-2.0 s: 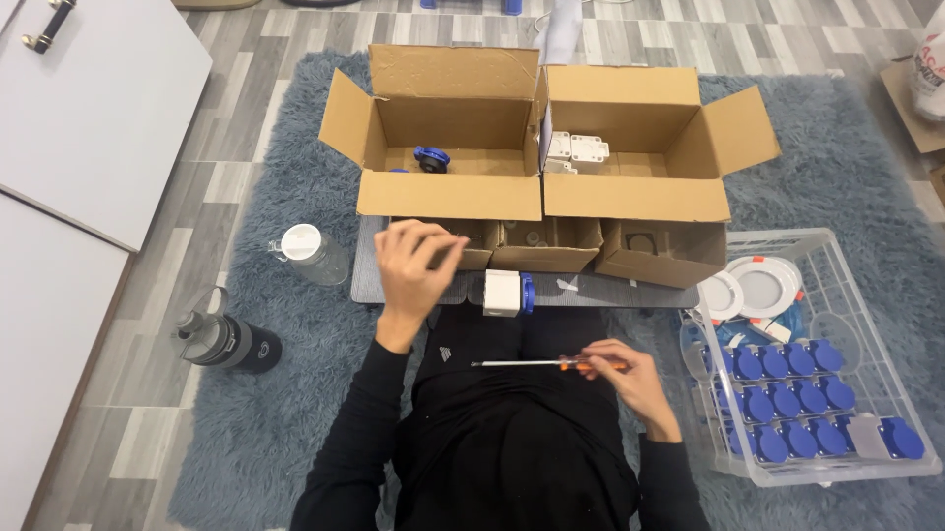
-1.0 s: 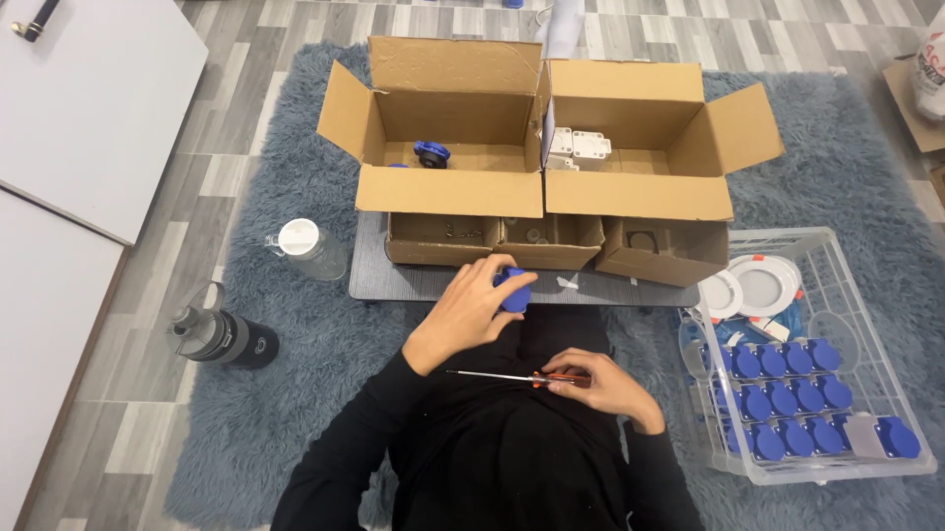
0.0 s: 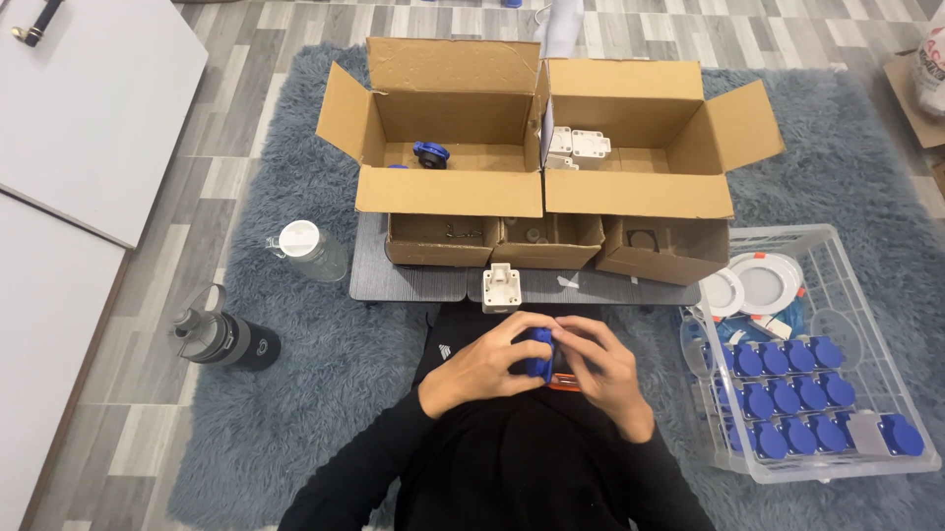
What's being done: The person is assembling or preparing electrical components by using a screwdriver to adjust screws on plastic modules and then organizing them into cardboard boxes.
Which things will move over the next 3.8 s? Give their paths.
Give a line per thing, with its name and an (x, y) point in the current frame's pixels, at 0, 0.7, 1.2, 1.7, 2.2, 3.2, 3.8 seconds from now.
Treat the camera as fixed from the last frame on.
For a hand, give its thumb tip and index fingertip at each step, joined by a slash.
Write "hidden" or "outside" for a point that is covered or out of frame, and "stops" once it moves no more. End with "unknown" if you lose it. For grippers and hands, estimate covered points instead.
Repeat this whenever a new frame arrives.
orange-handled screwdriver: (558, 381) (558, 381) (558, 381) (519, 377) (515, 375) (539, 338) (525, 332)
blue and black socket insert with lid: (539, 354) (487, 328) (469, 329) (458, 313) (447, 309) (459, 313) (462, 317)
black rubber gasket: hidden (668, 258) (637, 241) stops
left hand: (546, 379)/(551, 357) (512, 348)/(484, 326) (481, 349)/(467, 315) (441, 318)/(457, 297) (416, 304)/(447, 280) (483, 318)/(475, 292) (488, 314)/(479, 304)
right hand: (561, 343)/(552, 331) (688, 265)/(684, 258) (647, 286)/(645, 284) (542, 390)/(538, 374) (552, 387)/(542, 372) (602, 364)/(606, 344) (594, 362)/(598, 345)

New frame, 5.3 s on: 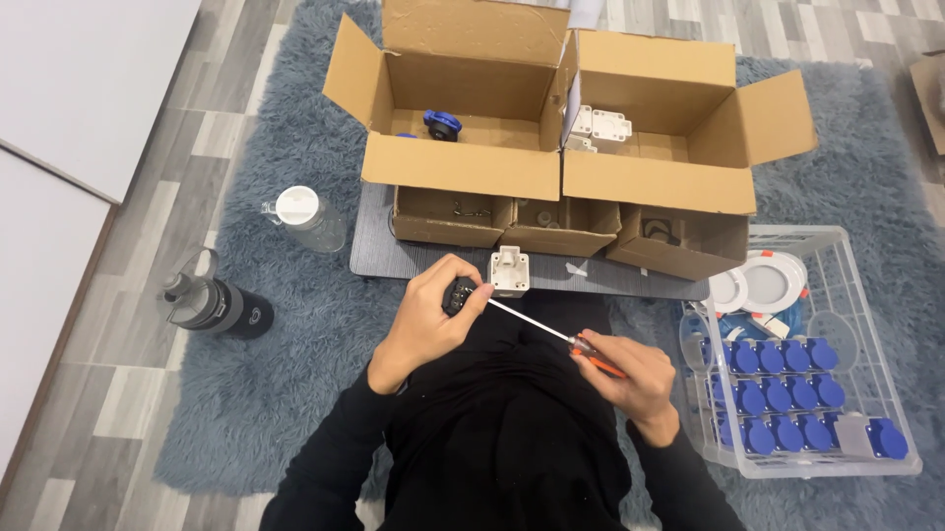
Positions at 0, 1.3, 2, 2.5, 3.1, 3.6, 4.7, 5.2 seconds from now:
orange-handled screwdriver: (565, 339) (569, 336) (564, 342) (556, 345) (554, 343) (557, 346) (545, 350) (536, 351)
blue and black socket insert with lid: (461, 295) (464, 287) (466, 290) (463, 291) (461, 286) (456, 283) (454, 290) (435, 286)
left hand: (491, 284)/(478, 291) (496, 280)/(483, 277) (500, 280)/(484, 283) (496, 279)/(481, 286) (490, 279)/(477, 278) (484, 277)/(475, 272) (481, 279)/(472, 281) (462, 274)/(456, 273)
right hand: (577, 349)/(584, 335) (574, 352)/(580, 335) (577, 357)/(575, 339) (562, 363)/(564, 343) (567, 366)/(563, 343) (568, 371)/(570, 345) (556, 374)/(556, 349) (558, 372)/(548, 357)

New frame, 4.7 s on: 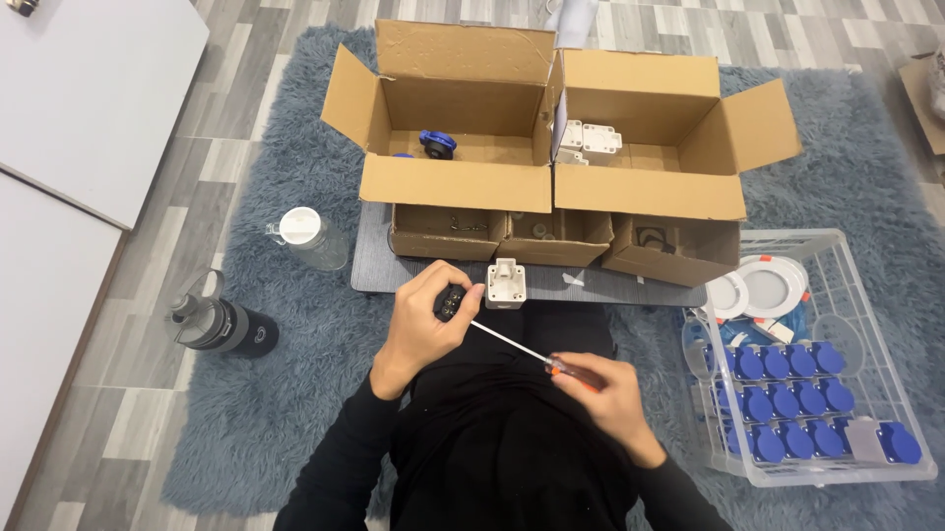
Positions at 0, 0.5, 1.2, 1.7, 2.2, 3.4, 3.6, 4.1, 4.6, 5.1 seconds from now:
orange-handled screwdriver: (540, 358) (533, 360) (520, 380) stops
blue and black socket insert with lid: (450, 302) (432, 299) (473, 319) (521, 351) (530, 359) (521, 344) (522, 341) stops
left hand: (477, 291)/(468, 293) (458, 287)/(452, 286) (502, 335)/(492, 301) (514, 331)/(543, 326) (509, 333)/(541, 351) (533, 372)/(531, 314) (531, 368)/(524, 308) (533, 367)/(528, 317) (531, 363)/(532, 326) (530, 364)/(531, 318)
right hand: (556, 383)/(555, 358) (558, 382)/(547, 367) (540, 374)/(538, 352) (508, 362)/(526, 328) (566, 353)/(538, 345) (538, 356)/(537, 321) (537, 356)/(538, 327) (547, 347)/(547, 316) (559, 344)/(547, 321) (553, 354)/(551, 322)

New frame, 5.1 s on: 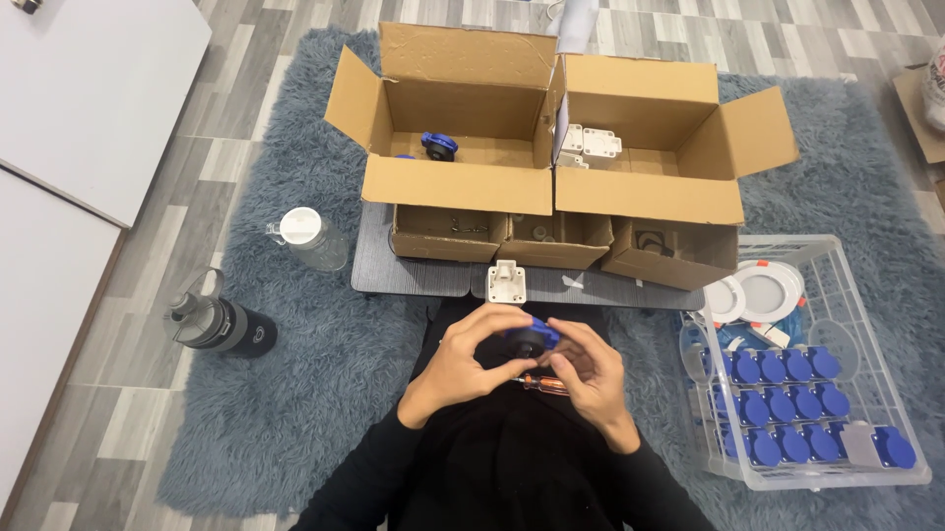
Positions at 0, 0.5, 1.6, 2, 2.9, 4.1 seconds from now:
blue and black socket insert with lid: (529, 341) (530, 343) (527, 336) (469, 175) (511, 157) (511, 157)
left hand: (532, 364)/(533, 318) (535, 367)/(533, 320) (536, 359)/(535, 318) (490, 195)/(483, 160) (525, 311)/(499, 258) (523, 308)/(506, 267)
right hand: (554, 354)/(551, 323) (551, 356)/(551, 319) (561, 345)/(557, 313) (552, 348)/(545, 322) (563, 309)/(563, 293) (571, 303)/(562, 296)

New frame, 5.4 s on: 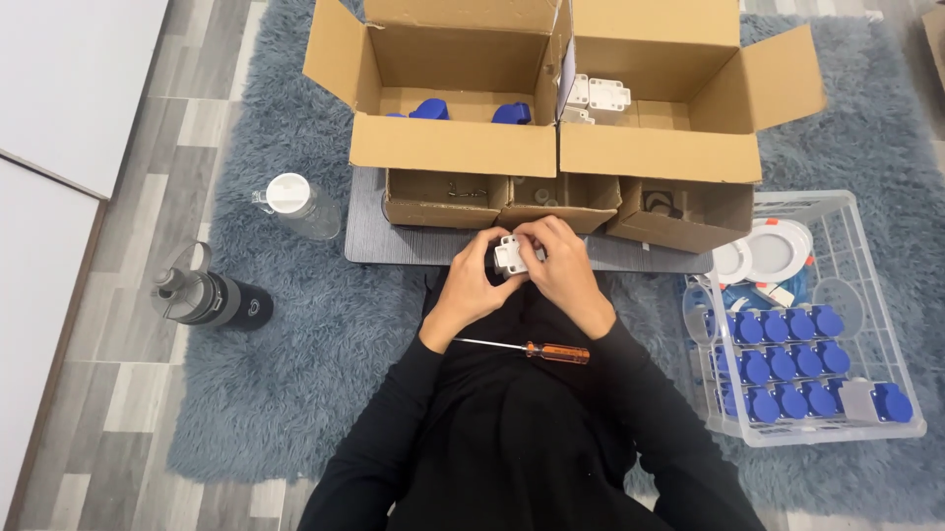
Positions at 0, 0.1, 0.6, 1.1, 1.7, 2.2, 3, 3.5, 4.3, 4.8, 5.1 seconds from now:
right hand: (522, 237)/(518, 235) (522, 237)/(516, 234) (522, 237)/(518, 235) (523, 238)/(517, 235) (521, 239)/(517, 237) (547, 250)/(544, 246) (540, 258)/(534, 255) (541, 258)/(537, 257) (538, 258)/(534, 257) (537, 259)/(533, 259) (550, 259)/(544, 254)

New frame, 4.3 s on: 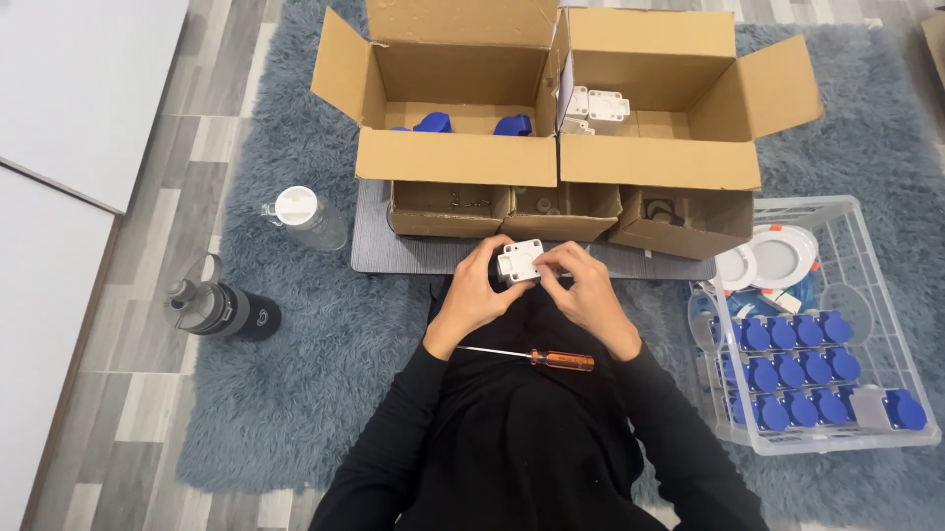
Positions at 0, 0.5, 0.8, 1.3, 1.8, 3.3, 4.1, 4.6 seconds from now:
white plastic socket housing: (520, 261) (521, 261) (521, 261) (522, 265) (530, 262) (523, 282) (536, 279) (638, 126)
left hand: (530, 285)/(513, 244) (529, 286)/(513, 244) (531, 286)/(510, 244) (535, 289)/(523, 240) (530, 290)/(507, 256) (524, 281)/(517, 249) (545, 308)/(542, 274) (532, 291)/(512, 231)
right hand: (540, 268)/(536, 267) (540, 269)/(536, 269) (552, 269)/(546, 264) (572, 264)/(565, 256) (563, 262)/(560, 246) (551, 259)/(550, 251) (546, 303)/(549, 242) (644, 165)/(665, 93)

